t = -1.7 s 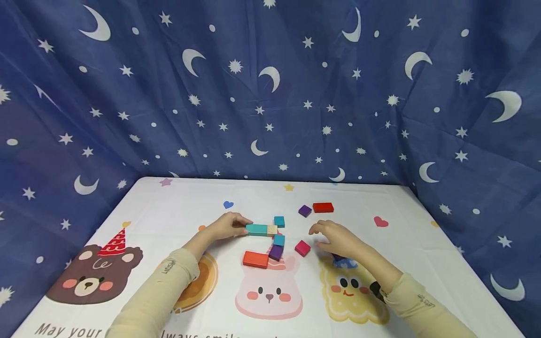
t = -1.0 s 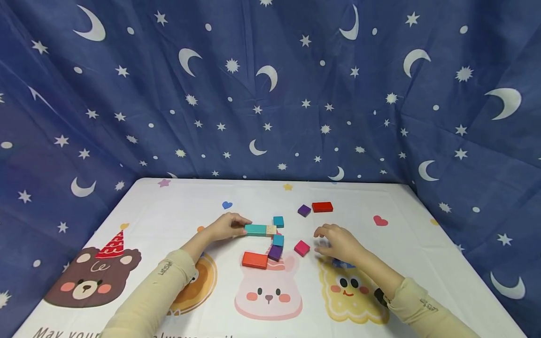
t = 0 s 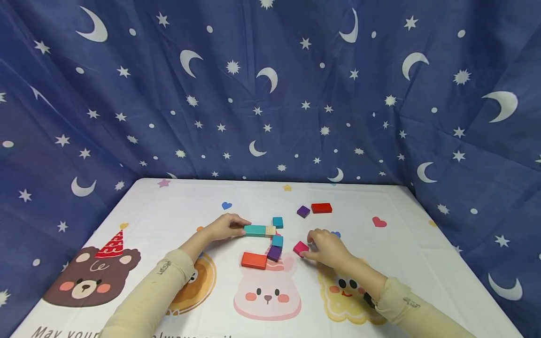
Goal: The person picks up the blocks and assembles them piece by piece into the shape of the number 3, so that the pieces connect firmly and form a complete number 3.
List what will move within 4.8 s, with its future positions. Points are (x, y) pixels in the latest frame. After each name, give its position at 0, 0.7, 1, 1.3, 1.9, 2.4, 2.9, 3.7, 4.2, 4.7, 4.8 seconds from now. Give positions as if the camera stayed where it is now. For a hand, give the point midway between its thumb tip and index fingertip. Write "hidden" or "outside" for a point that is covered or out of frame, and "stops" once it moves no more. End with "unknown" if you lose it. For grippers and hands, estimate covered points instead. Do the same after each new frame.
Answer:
pink square block: (301, 249) (300, 246) (297, 244) (293, 243) (279, 236) (268, 235) (251, 238) (234, 249) (231, 255) stops
right hand: (304, 251) (301, 251) (299, 249) (295, 247) (281, 240) (269, 238) (253, 241) (236, 253) (234, 259) (233, 256) (231, 255)

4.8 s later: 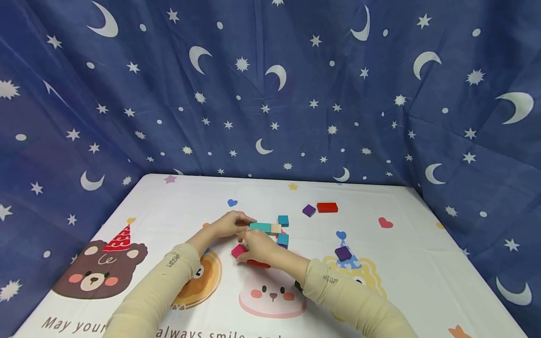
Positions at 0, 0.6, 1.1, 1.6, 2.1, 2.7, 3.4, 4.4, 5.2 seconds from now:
right hand: (237, 252) (237, 250) (239, 246) (241, 244) (259, 239) (290, 228) (319, 228) (342, 253) (344, 255)

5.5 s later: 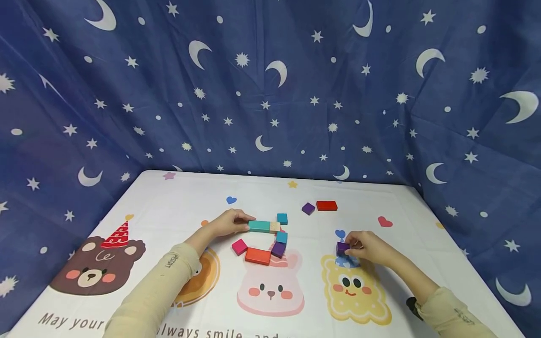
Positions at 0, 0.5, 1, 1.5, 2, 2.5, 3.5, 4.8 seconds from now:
purple square block: (343, 249) (338, 237) (335, 227) (329, 222) (319, 212) (312, 201) (295, 203) (281, 205)
right hand: (343, 252) (340, 241) (334, 229) (327, 223) (315, 214) (310, 200) (294, 201) (281, 202)

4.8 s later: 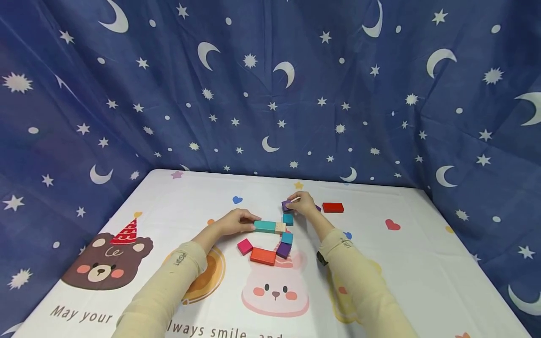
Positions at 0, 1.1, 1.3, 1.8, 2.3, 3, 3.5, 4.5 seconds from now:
left hand: (257, 223) (257, 223) (257, 224) (257, 224) (257, 224) (257, 219) (258, 216) (288, 209)
right hand: (287, 202) (285, 206) (284, 206) (284, 206) (286, 202) (295, 200) (303, 202) (326, 207)

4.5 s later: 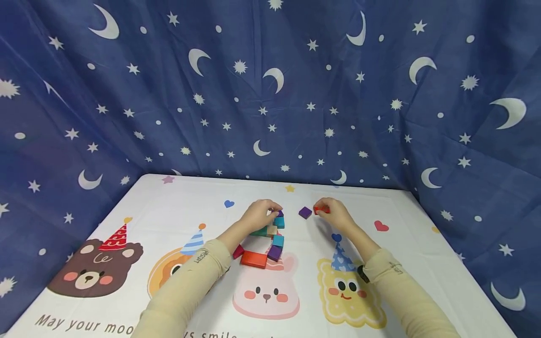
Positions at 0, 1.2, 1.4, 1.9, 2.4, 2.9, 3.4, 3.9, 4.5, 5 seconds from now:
purple square block: (305, 212) (305, 212) (305, 212) (307, 210) (306, 211) (307, 210) (308, 202) (298, 201) (287, 202) (280, 203)
red rectangular block: (322, 209) (322, 209) (322, 209) (324, 210) (324, 210) (323, 209) (324, 207) (323, 204) (317, 204) (311, 204)
left hand: (279, 211) (310, 210) (307, 211) (304, 213) (303, 213) (306, 214) (305, 205) (298, 201) (289, 203) (281, 204)

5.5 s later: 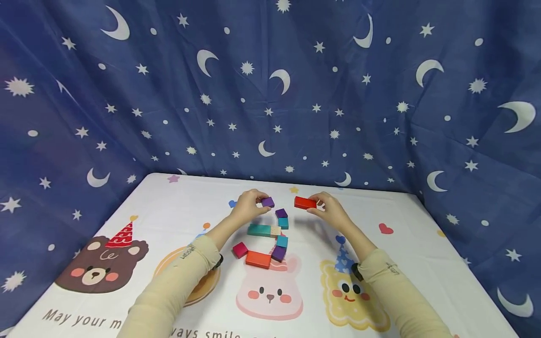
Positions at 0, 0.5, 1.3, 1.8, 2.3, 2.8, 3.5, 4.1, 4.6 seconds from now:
purple square block: (268, 202) (252, 203) (245, 209) (244, 210) (244, 211) (243, 211) (244, 211) (245, 205) (250, 204)
red rectangular block: (305, 203) (292, 200) (276, 203) (267, 204) stops
left hand: (269, 204) (253, 204) (245, 210) (246, 211) (245, 211) (244, 212) (244, 211) (245, 205) (250, 206)
right hand: (307, 205) (294, 202) (278, 204) (270, 205) stops

